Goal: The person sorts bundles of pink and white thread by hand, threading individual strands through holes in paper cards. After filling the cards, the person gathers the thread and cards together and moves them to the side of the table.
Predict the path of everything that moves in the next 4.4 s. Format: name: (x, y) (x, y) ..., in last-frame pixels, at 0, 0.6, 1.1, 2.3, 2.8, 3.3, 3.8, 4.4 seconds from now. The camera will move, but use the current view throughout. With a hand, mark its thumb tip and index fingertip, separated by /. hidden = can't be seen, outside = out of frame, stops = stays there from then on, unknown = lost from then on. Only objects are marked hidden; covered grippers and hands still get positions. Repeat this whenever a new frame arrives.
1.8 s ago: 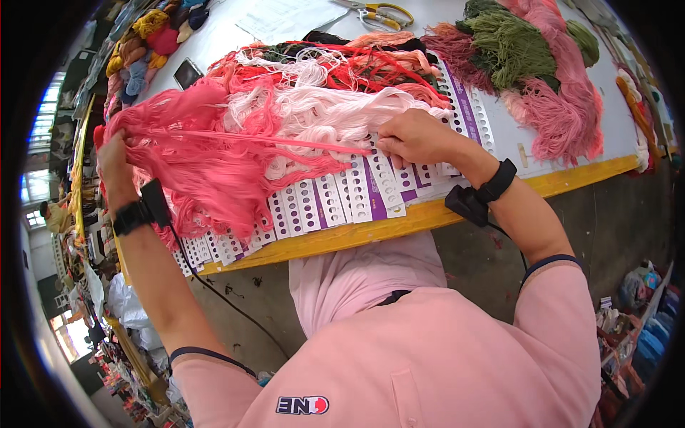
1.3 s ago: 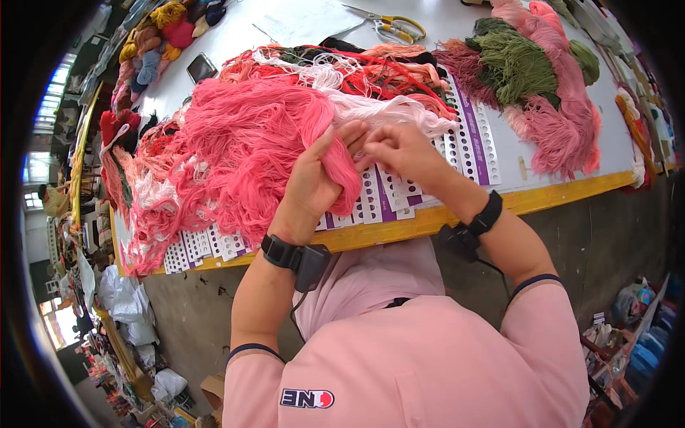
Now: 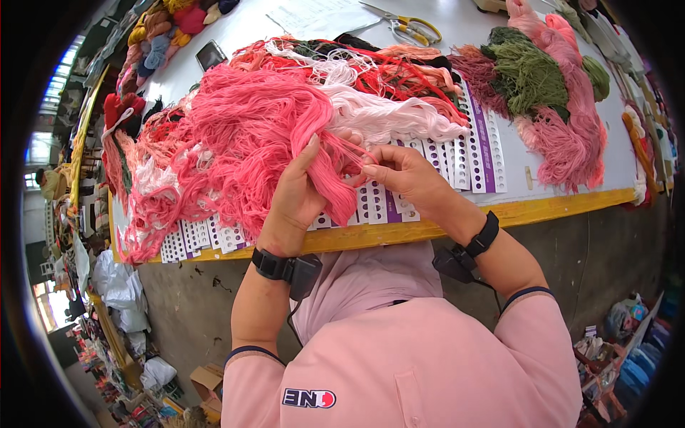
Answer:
bright pink thread bundle: (268, 123) (268, 122) (269, 124) (156, 137) (286, 121) (290, 123) (282, 120) (296, 123)
pink thread strand: (348, 148) (348, 148) (354, 158) (534, 164) (516, 160) (517, 158) (516, 159) (517, 170)
left hand: (315, 135)/(346, 132) (312, 136)/(345, 132) (313, 157)/(325, 142) (68, 108)/(65, 95) (395, 137)/(399, 140) (407, 161)/(404, 159) (386, 151)/(386, 153) (405, 150)/(406, 151)
right hand: (366, 170)/(363, 174) (356, 170)/(352, 172) (384, 162)/(378, 168) (591, 120)/(583, 118) (425, 137)/(428, 144) (420, 152)/(422, 155) (421, 146)/(422, 146) (416, 146)/(423, 156)

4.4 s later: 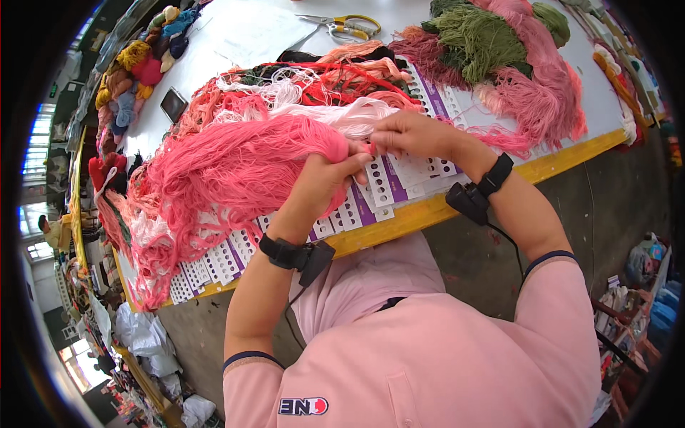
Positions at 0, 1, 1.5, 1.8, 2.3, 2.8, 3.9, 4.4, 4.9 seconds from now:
bright pink thread bundle: (252, 155) (215, 146) (133, 172) (139, 107) (237, 145) (219, 145) (228, 141) (200, 141) (185, 137)
pink thread strand: (492, 139) (283, 155) (281, 163) (300, 155) hidden hidden hidden hidden hidden
left hand: (361, 152)/(363, 153) (197, 152)/(196, 150) (64, 139)/(68, 140) (152, 96)/(161, 96) (331, 165)/(321, 159) (286, 164)/(286, 157) (290, 164)/(291, 155) (196, 117)/(204, 118) (230, 104)/(252, 103)
right hand: (373, 144)/(384, 152) (371, 159)/(378, 165) (372, 156)/(381, 166) (381, 145)/(382, 154) (373, 151)/(376, 158) (375, 151)/(377, 157) (376, 154)/(378, 157) (291, 130)/(290, 117) (247, 129)/(253, 126)

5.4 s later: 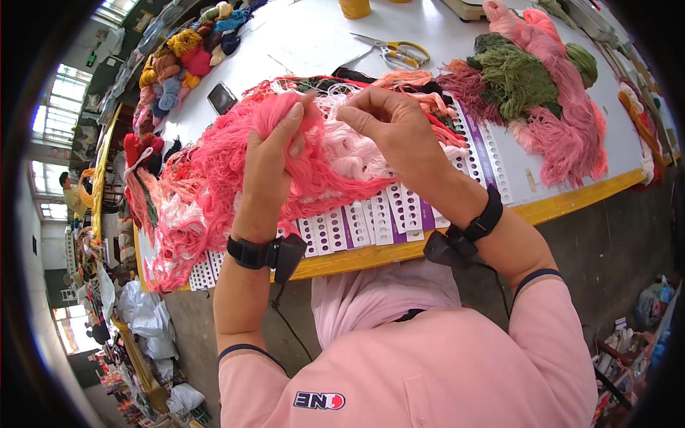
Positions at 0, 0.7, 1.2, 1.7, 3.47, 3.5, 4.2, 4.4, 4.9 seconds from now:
bright pink thread bundle: (257, 128) (256, 127) (256, 133) (276, 151) (230, 104) (228, 106) (322, 156) (323, 155) (295, 134)
white and purple punched card: hidden (289, 180) (289, 186) (388, 191) hidden hidden hidden hidden hidden
white and purple punched card: hidden (349, 195) (353, 201) (445, 158) hidden hidden hidden hidden hidden
pale pink-white thread bundle: (359, 150) (364, 133) (358, 128) (390, 116) (414, 138) stops
left hand: (300, 105)/(316, 93) (293, 141)/(298, 134) (278, 142)/(286, 144) (365, 177)/(363, 167) (190, 60)/(201, 53) (180, 54)/(191, 50) (404, 224)/(414, 203) (402, 228)/(413, 210) (360, 111)/(387, 108)
right hand: (343, 115)/(346, 116) (633, 98)/(624, 87) (385, 221)/(373, 178) (458, 151)/(447, 129) (427, 192)/(417, 184) (428, 189)/(415, 178) (456, 230)/(431, 194) (451, 224)/(434, 189) (444, 214)/(434, 196)

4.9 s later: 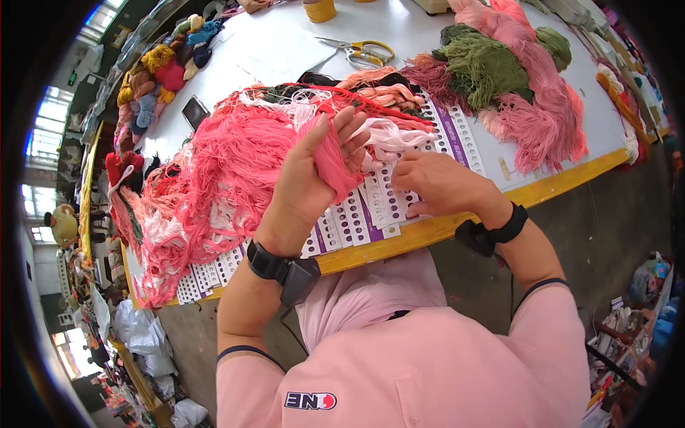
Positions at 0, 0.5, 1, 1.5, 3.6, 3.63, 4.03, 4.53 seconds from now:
left hand: (317, 115)/(347, 108) (286, 127)/(318, 111) (321, 148)/(348, 138) (314, 153)/(345, 143) (342, 185)/(341, 153) (343, 184)/(341, 153) (343, 184)/(340, 153) (351, 188)/(347, 157)
right hand: (415, 211)/(403, 193) (407, 198)/(399, 193) (359, 165)/(360, 170) (357, 171)/(356, 174) (353, 190)/(355, 193) (354, 190)/(355, 193) (362, 185)/(361, 187) (352, 180)/(352, 182)

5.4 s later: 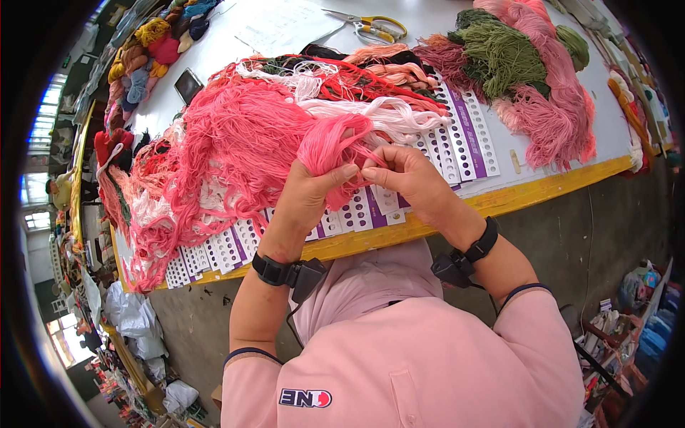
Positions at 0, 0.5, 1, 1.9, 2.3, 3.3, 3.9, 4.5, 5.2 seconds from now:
bright pink thread bundle: (262, 128) (261, 129) (260, 129) (176, 158) (263, 123) (275, 118) (279, 119) (283, 117) (279, 123)
pink thread strand: (366, 153) (369, 153) (367, 151) (510, 150) (536, 155) (527, 153) (520, 155) (510, 154) (357, 145)
white and purple punched card: hidden hidden hidden (398, 181) (396, 178) (412, 176) (409, 178) (413, 181) (411, 184)
left hand: (353, 165)/(350, 137) (352, 167)/(351, 140) (354, 164)/(356, 141) (93, 177)/(94, 166) (354, 135)/(360, 135) (383, 162)/(380, 160) (381, 166)/(375, 164) (368, 150)/(377, 147) (293, 136)/(303, 129)
right hand: (365, 176)/(364, 176) (368, 171)/(369, 174) (375, 163)/(373, 165) (636, 166)/(638, 173) (425, 143)/(422, 141) (415, 149)/(415, 146) (410, 157)/(413, 149) (409, 164)/(415, 159) (412, 154)/(418, 162)

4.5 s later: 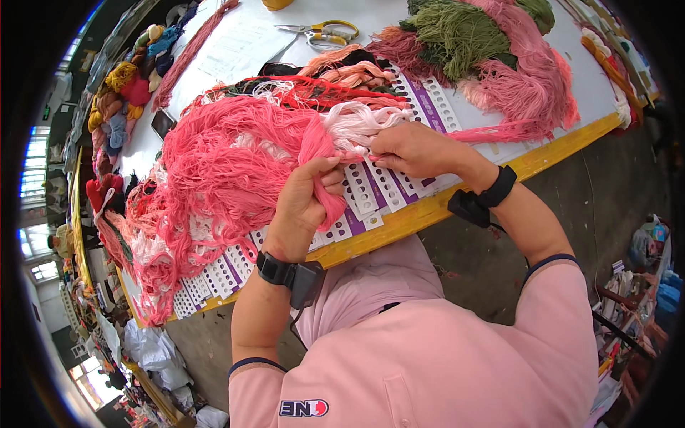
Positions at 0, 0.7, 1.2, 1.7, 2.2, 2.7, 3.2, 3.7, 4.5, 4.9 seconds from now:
bright pink thread bundle: (246, 144) (244, 151) (166, 167) (198, 145) (196, 138) (246, 164) (232, 144) (226, 148) (248, 144) (222, 147)
pink thread strand: (482, 135) (322, 157) hidden hidden hidden hidden hidden hidden hidden (312, 157)
white and purple punched card: (396, 178) (394, 181) (263, 182) (273, 182) (247, 152) (233, 134) (225, 96) (344, 142) (401, 162) (399, 176)
pale pink-white thread bundle: (362, 122) (362, 122) (310, 133) (314, 134) (315, 118) (314, 109) (310, 110) (291, 85) (326, 116) (326, 116)
left hand: (333, 159)/(343, 155) (259, 161)/(267, 151) (147, 152)/(159, 146) (247, 171)/(226, 167) (224, 137)/(239, 131) (211, 118)/(238, 107) (193, 98)/(213, 91) (314, 168)/(318, 157) (374, 150)/(366, 156) (251, 147)/(253, 126)
right hand: (378, 165)/(384, 159) (380, 154)/(388, 162) (382, 161)/(387, 162) (408, 195)/(387, 132) (408, 206)/(390, 147) (385, 204)/(377, 147) (344, 195)/(343, 137) outside (422, 176)/(408, 159) (387, 167)/(383, 157)

